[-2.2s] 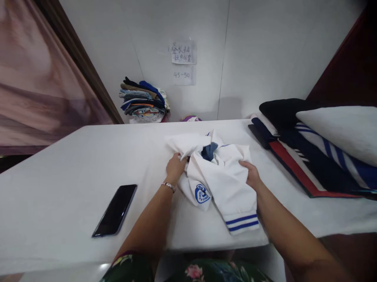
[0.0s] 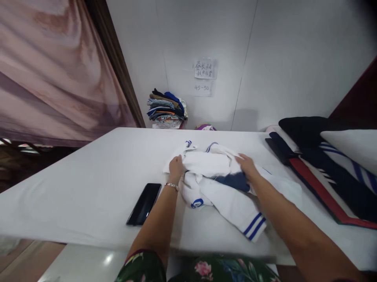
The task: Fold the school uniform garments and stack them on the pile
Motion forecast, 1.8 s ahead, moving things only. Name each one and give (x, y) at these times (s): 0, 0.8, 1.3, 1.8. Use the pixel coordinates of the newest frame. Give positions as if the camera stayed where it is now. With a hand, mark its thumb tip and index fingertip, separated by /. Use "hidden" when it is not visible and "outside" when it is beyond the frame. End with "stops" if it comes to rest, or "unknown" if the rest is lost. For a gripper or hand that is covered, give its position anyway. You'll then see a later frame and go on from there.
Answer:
white jacket with blue denim panel: (213, 176) (233, 186) (234, 191) (240, 162)
left hand: (180, 156)/(183, 163) (187, 170)/(187, 169) (190, 178)/(184, 178) (198, 110)/(193, 109)
right hand: (235, 158)/(237, 155) (269, 198)/(265, 197) (275, 204)/(272, 208) unknown

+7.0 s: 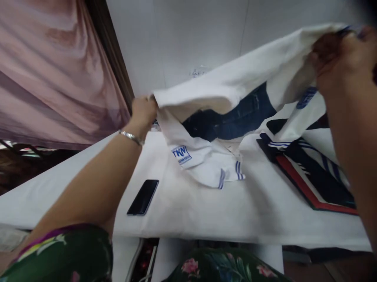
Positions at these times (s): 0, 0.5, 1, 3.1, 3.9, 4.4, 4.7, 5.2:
white jacket with blue denim panel: (227, 118) (221, 134) (217, 146) (220, 169) (216, 176) (217, 175) (217, 176) (215, 178)

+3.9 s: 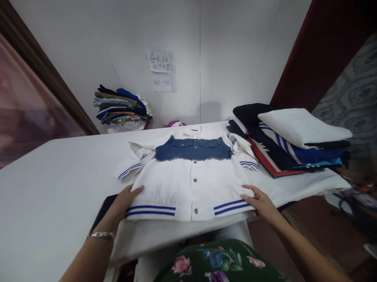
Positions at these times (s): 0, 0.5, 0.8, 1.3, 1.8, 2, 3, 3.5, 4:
white jacket with blue denim panel: (191, 172) (193, 172) (193, 172) (192, 175) (191, 175) (192, 174) (196, 174) (197, 172) (182, 173)
left hand: (145, 186)/(143, 183) (139, 197)/(142, 186) (136, 192)/(135, 182) (141, 190)/(137, 185) (157, 196)/(158, 191) (162, 189)/(163, 184) (206, 110)/(213, 112) (200, 74)/(206, 79) unknown
right hand: (242, 194)/(241, 186) (239, 187)/(241, 175) (241, 183)/(241, 173) (250, 168)/(253, 158) (259, 140)/(256, 139) (268, 126)/(262, 126) (247, 185)/(247, 178) (211, 185)/(207, 169) (197, 180)/(192, 174)

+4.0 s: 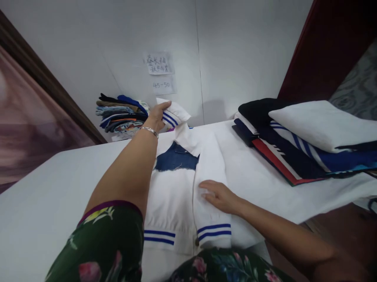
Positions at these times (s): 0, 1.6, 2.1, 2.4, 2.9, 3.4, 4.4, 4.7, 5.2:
white jacket with blue denim panel: (186, 186) (184, 186) (183, 189) (183, 188) (182, 187) (182, 187) (185, 187) (183, 185) (180, 194)
right hand: (203, 195)/(197, 187) (220, 173)/(222, 161) (220, 176)/(223, 160) (221, 174)/(222, 160) (213, 187)/(210, 177) (198, 154)/(202, 145) (217, 153)/(221, 147) (220, 170)/(223, 162) (222, 214)/(217, 210)

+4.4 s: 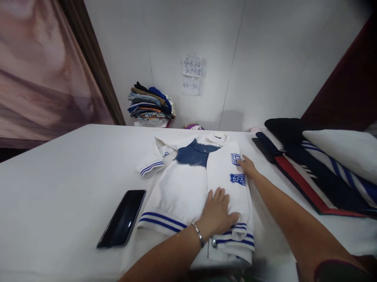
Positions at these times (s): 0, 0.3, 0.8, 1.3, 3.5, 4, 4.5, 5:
white jacket with blue denim panel: (200, 184) (201, 181) (204, 187) (207, 185) (220, 204) (218, 201) (212, 191) (209, 184)
left hand: (240, 213)/(229, 195) (241, 215)/(231, 197) (252, 241)/(241, 208) (225, 224)/(233, 209) (168, 270)/(177, 254) unknown
right hand: (237, 160)/(241, 154) (241, 176)/(243, 169) (246, 219)/(238, 215) (241, 212)/(236, 208) (267, 188)/(264, 177) (205, 157)/(207, 147) (212, 143)/(212, 143) (217, 147)/(219, 141)

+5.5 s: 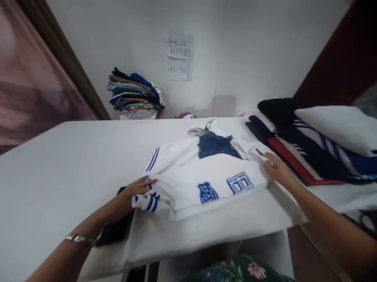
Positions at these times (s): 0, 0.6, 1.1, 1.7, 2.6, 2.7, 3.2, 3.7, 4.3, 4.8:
white jacket with blue denim panel: (203, 170) (205, 169) (214, 176) (214, 178) (211, 174) (210, 173) (209, 172) (212, 174) (210, 175) (215, 177)
left hand: (148, 200)/(155, 194) (145, 197)/(149, 187) (150, 210)/(158, 197) (157, 176)/(158, 171) (155, 147)/(149, 147) (156, 145)/(149, 144) (178, 151)/(173, 147) stops
right hand: (262, 162)/(260, 156) (275, 165)/(277, 159) (292, 184)/(295, 175) (232, 193)/(225, 174) (221, 195)/(214, 178) (221, 196)/(214, 178) (222, 195)/(216, 177) (239, 132)/(236, 132) unknown

